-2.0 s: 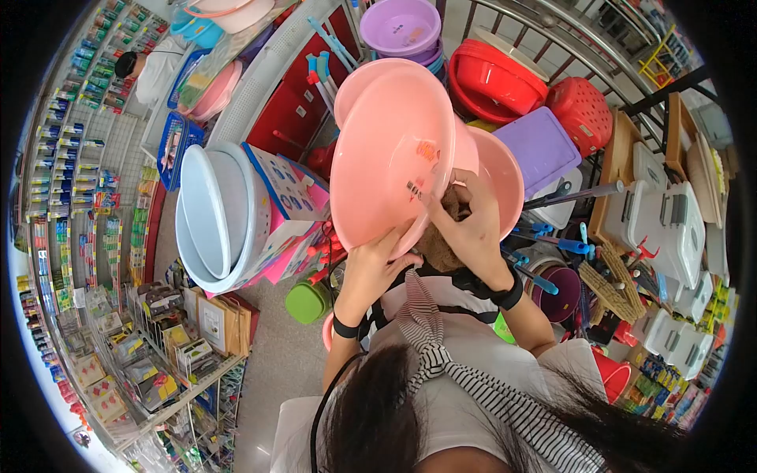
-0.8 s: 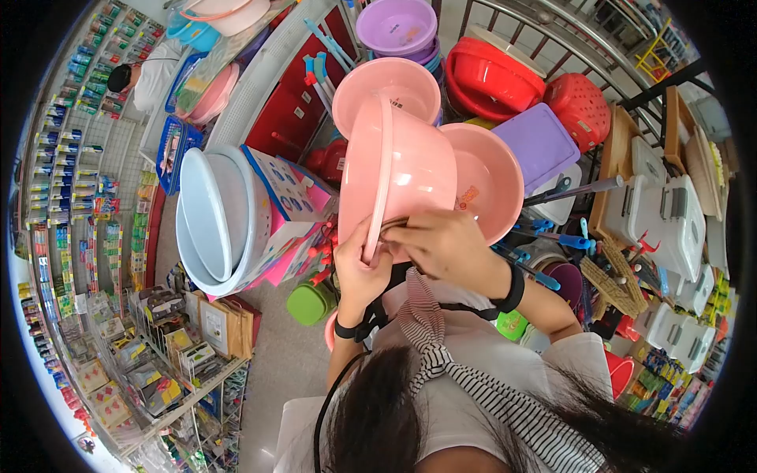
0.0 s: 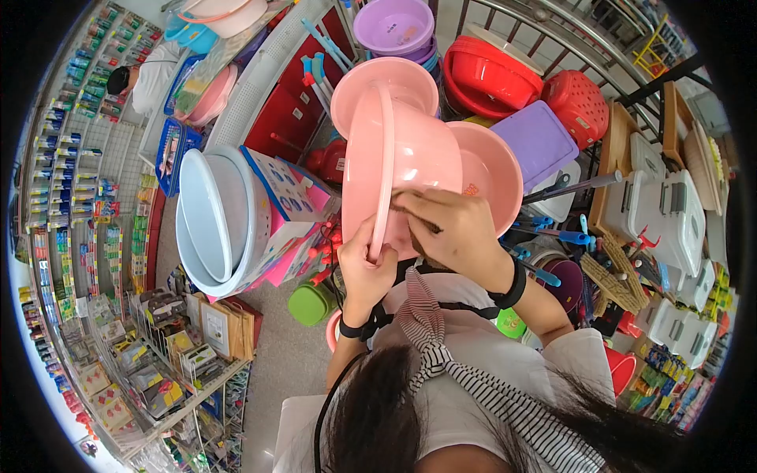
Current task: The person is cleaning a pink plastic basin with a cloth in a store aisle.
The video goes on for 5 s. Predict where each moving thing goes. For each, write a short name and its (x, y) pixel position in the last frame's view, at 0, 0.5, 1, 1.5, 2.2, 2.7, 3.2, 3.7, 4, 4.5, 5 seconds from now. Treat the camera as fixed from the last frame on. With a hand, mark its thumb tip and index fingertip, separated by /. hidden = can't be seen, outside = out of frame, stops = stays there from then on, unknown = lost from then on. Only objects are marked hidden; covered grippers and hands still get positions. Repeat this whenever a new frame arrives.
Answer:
pink plastic basin: (397, 169) (390, 170) (381, 169) (387, 169) (375, 172) (378, 181) (415, 158) (418, 174) (410, 174) (372, 169) (387, 180)
brown cleaning cloth: (423, 220) (436, 220) (441, 207) (434, 198) (439, 197) (444, 226) (420, 249) (453, 212) (432, 216) (429, 202) (444, 190)
left hand: (383, 243)/(382, 204) (381, 240)/(385, 203) (384, 243)/(390, 209) (365, 246)/(369, 214) (371, 255)/(377, 223) (375, 261)/(388, 234) (396, 251)/(404, 213) (386, 253)/(403, 211) (379, 249)/(385, 207) (362, 242)/(356, 210) (360, 251)/(358, 222)
right hand: (411, 224)/(401, 205) (423, 202)/(412, 186) (435, 175)/(419, 151) (442, 195)/(425, 171) (436, 175)/(422, 151) (435, 167)/(422, 156) (405, 225)/(406, 217) (446, 168)/(434, 145) (424, 219)/(404, 205) (432, 205)/(414, 197) (442, 195)/(428, 178)

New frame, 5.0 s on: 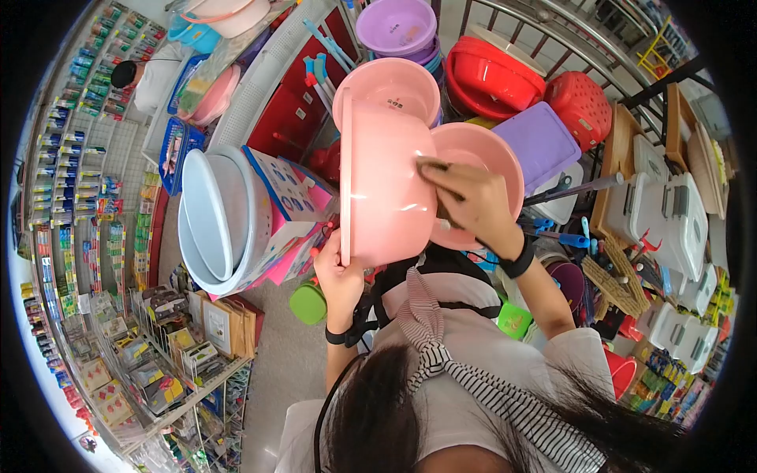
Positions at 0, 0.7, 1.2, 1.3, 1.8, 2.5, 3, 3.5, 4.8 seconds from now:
pink plastic basin: (384, 181) (376, 177) (384, 183) (390, 179) (403, 181) (393, 176) (386, 170) (389, 171) (405, 176)
brown cleaning cloth: (441, 192) (439, 218) (430, 232) (422, 243) (433, 226) (440, 211) (450, 204) (432, 213) (438, 221)
left hand: (357, 252)/(355, 223) (363, 257)/(380, 228) (384, 256)/(396, 227) (398, 252)/(395, 220) (381, 261)/(385, 220) (371, 257)/(368, 227) (360, 257)/(358, 233) (359, 258)/(372, 237) (380, 258)/(395, 219)
right hand: (438, 196)/(425, 179) (422, 191)/(412, 163) (411, 195)/(411, 190) (399, 208)/(400, 204) (419, 187)/(410, 174) (434, 185)/(430, 172) (444, 196)/(439, 185) (422, 213)/(411, 205) (428, 199)/(422, 188)

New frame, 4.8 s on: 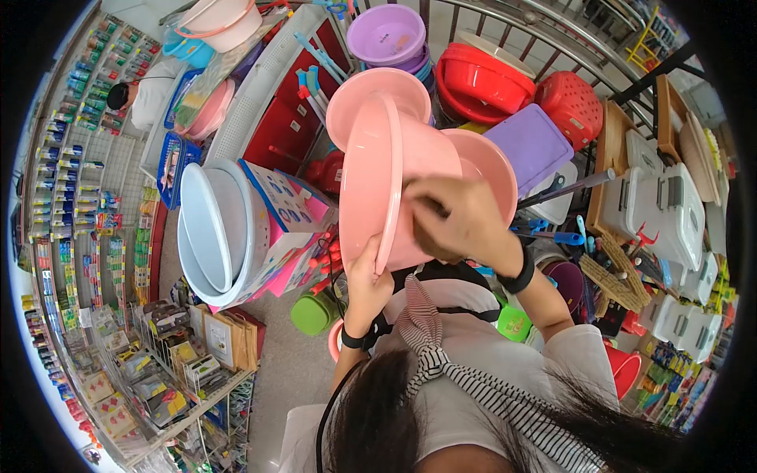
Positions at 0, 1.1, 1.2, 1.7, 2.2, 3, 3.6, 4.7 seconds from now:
pink plastic basin: (396, 183) (377, 187) (382, 186) (382, 187) (380, 195) (382, 190) (393, 184) (375, 187)
brown cleaning cloth: (428, 225) (429, 229) (419, 238) (421, 244) (446, 222) (432, 242) (421, 244) (425, 208)
left hand: (375, 264)/(387, 225) (351, 267)/(353, 238) (351, 267)/(356, 237) (362, 274)/(374, 247) (368, 281)/(385, 250) (377, 269)/(388, 241) (373, 263)/(379, 233) (346, 258)/(343, 231)
right hand: (418, 204)/(412, 194) (423, 222)/(418, 213) (416, 237)/(409, 227) (403, 225)/(389, 212) (425, 169)/(417, 160) (408, 204)/(411, 201) (411, 227)/(404, 217) (427, 206)/(420, 196)

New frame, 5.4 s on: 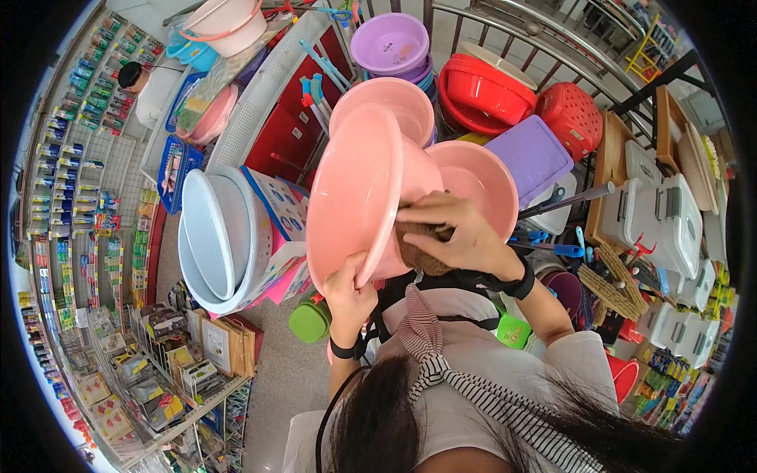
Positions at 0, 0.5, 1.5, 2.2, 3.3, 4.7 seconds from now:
pink plastic basin: (369, 199) (380, 203) (379, 203) (380, 204) (396, 219) (404, 210)
brown cleaning cloth: (425, 239) (444, 237) (407, 219) (418, 214) (462, 222) (434, 217)
left hand: (359, 270)/(368, 251) (366, 277)/(379, 262) (378, 268)/(378, 229) (370, 272)/(370, 241) (386, 298)/(397, 276) (385, 286)/(390, 239)
right hand: (416, 229)/(399, 207) (421, 192)/(427, 193) (404, 232)/(409, 179) (431, 209)/(422, 197) (450, 182)/(459, 162) (429, 226)/(424, 219)

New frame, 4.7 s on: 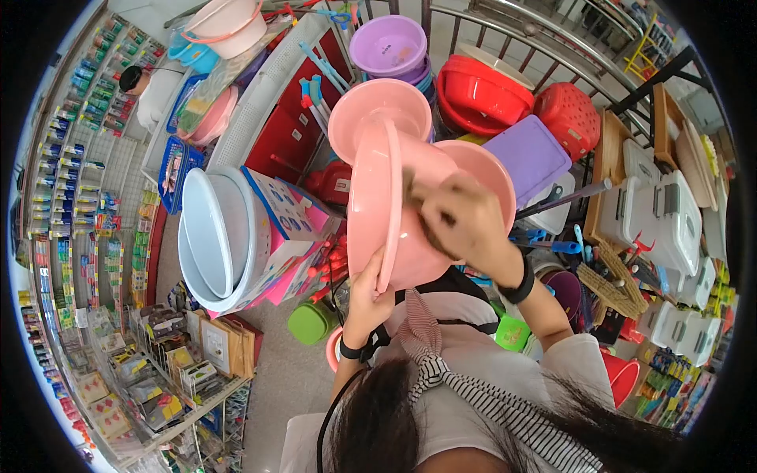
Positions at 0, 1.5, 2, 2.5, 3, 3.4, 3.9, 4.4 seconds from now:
pink plastic basin: (400, 208) (403, 215) (396, 211) (378, 205) (382, 199) (386, 205) (379, 205) (374, 202)
brown cleaning cloth: (428, 213) (439, 206) (418, 198) (418, 209) (415, 203) (408, 201) (404, 183) (405, 193)
left hand: (381, 284)/(386, 236) (386, 285)/(392, 243) (382, 284)/(389, 236) (365, 277)/(366, 231) (362, 279)/(371, 238) stops
right hand: (423, 221)/(418, 215) (435, 196)/(436, 195) (431, 198)/(435, 198) (428, 208)/(425, 204) (429, 203)/(424, 197) (407, 217)/(409, 215) (408, 191)/(411, 186) (415, 200)/(417, 199)

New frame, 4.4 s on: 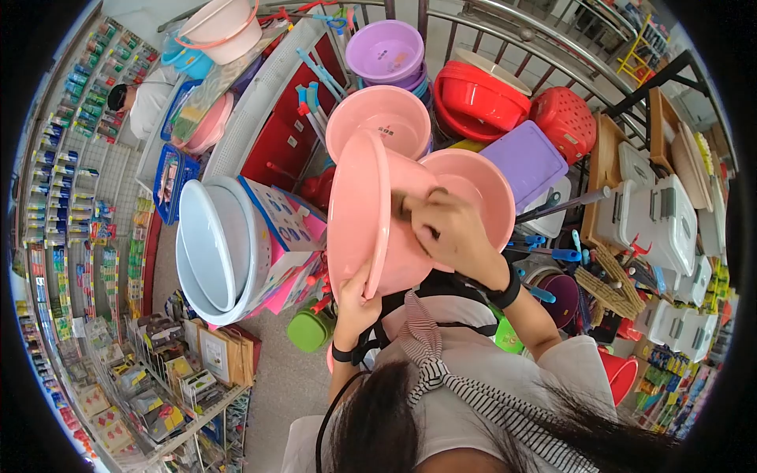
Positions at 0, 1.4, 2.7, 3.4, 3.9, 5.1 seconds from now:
pink plastic basin: (378, 215) (392, 222) (378, 214) (383, 219) (381, 215) (377, 200)
brown cleaning cloth: (413, 208) (429, 220) (411, 213) (415, 217) (425, 212) (440, 238)
left hand: (372, 290)/(378, 247) (378, 294)/(382, 253) (361, 290)/(364, 251) (361, 294)/(366, 257) (365, 290)/(363, 250) (367, 293)/(384, 254)
right hand: (423, 215)/(425, 213) (433, 213)/(440, 213) (420, 220)/(415, 219) (420, 229)/(426, 228) (434, 223)/(429, 218) (415, 213)/(446, 204)

